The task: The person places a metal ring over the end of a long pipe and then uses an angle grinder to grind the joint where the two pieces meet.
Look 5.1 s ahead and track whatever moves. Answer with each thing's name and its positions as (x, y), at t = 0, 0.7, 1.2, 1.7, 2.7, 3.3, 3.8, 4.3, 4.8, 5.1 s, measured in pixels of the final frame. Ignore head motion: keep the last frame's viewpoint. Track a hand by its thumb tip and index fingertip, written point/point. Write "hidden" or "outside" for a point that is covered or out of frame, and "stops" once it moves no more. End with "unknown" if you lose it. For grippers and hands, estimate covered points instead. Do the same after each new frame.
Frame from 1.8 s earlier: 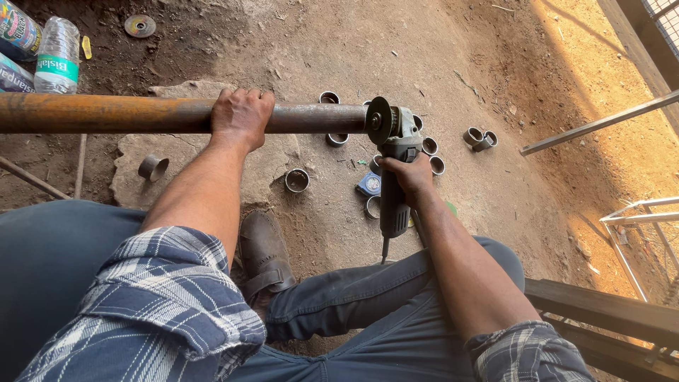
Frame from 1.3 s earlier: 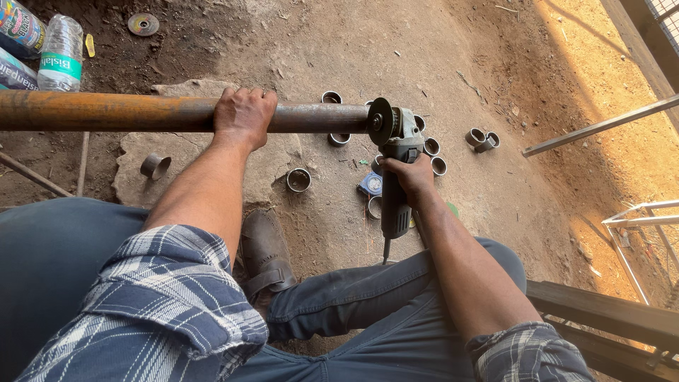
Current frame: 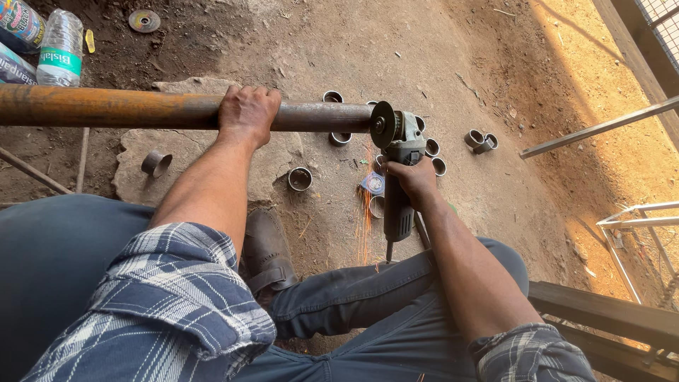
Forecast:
long rusty metal pipe: (193, 111) (194, 112) (179, 113) (148, 117) (196, 119) (203, 121) (205, 123) (216, 129) stops
angle grinder: (401, 168) (402, 168) (432, 145) (512, 97) (410, 158) (410, 167) stops
left hand: (256, 125)/(267, 106) (259, 128)/(269, 107) (269, 116)/(278, 104) (257, 140)/(268, 94) (245, 151)/(246, 100) (257, 153)/(246, 101) (242, 141)/(243, 108) (254, 119)/(259, 113) (254, 116)/(256, 117) (252, 119)/(254, 118)
right hand: (386, 168)/(389, 161) (386, 169)/(388, 160) (420, 147)/(424, 139) (497, 98)/(507, 84) (394, 165)/(400, 160) (394, 173)/(397, 168) (394, 173)/(399, 169) (397, 171)/(401, 166) (398, 173)/(403, 167) (398, 175)/(405, 169)

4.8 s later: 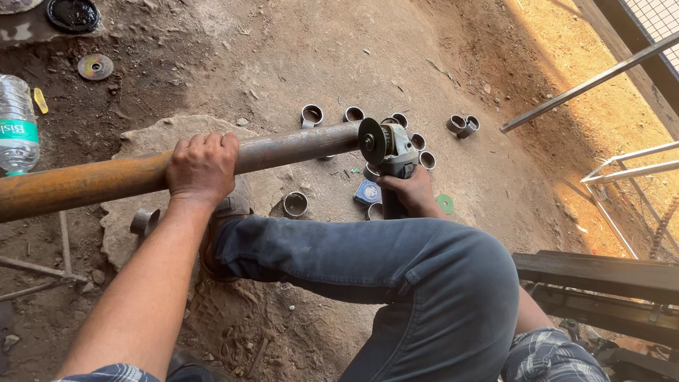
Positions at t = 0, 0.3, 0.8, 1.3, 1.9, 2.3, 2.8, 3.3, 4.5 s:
angle grinder: (395, 172) (395, 172) (395, 167) (398, 161) (398, 162) (397, 161) (397, 161) (398, 166) (398, 156)
left hand: (218, 147)/(221, 147) (217, 150)/(220, 149) (214, 164)/(220, 156) (220, 171)/(223, 152) (220, 172)/(224, 150) (221, 173)/(225, 151) (222, 173)/(225, 151) (220, 175)/(224, 151) (225, 159)/(228, 155)
right hand: (380, 180)/(383, 172) (380, 181)/(386, 173) (378, 177)/(382, 168) (381, 172)/(390, 162) (380, 172)/(387, 162) (382, 171)/(390, 162) (382, 172)/(393, 169) (383, 177)/(390, 169) (384, 166)/(393, 168)

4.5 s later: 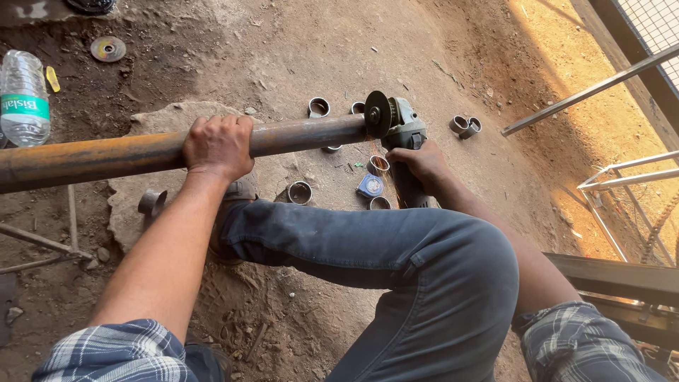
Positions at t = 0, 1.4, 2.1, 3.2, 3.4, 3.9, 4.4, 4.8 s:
left hand: (232, 142)/(236, 138) (236, 151)/(234, 137) (236, 150)/(234, 137) (236, 152)/(235, 136) (235, 152)/(234, 138) (241, 136)/(244, 135) (241, 132)/(245, 127) (241, 139)/(244, 129)

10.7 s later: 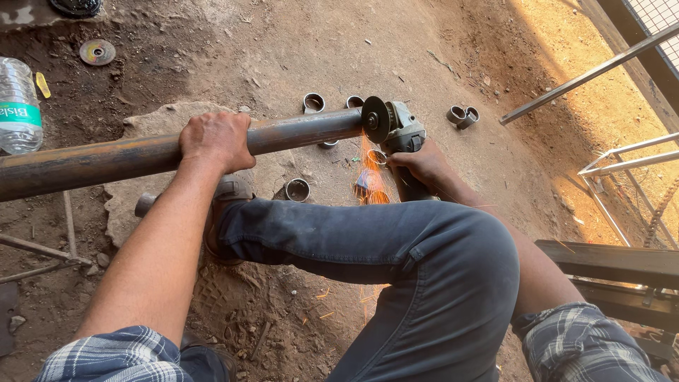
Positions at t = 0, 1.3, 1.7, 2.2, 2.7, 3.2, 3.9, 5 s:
left hand: (243, 159)/(239, 133) (243, 158)/(240, 134) (247, 164)/(243, 138) (237, 141)/(240, 131) (239, 145)/(241, 132) (239, 149)/(240, 133) (242, 155)/(242, 136) (244, 157)/(243, 135)

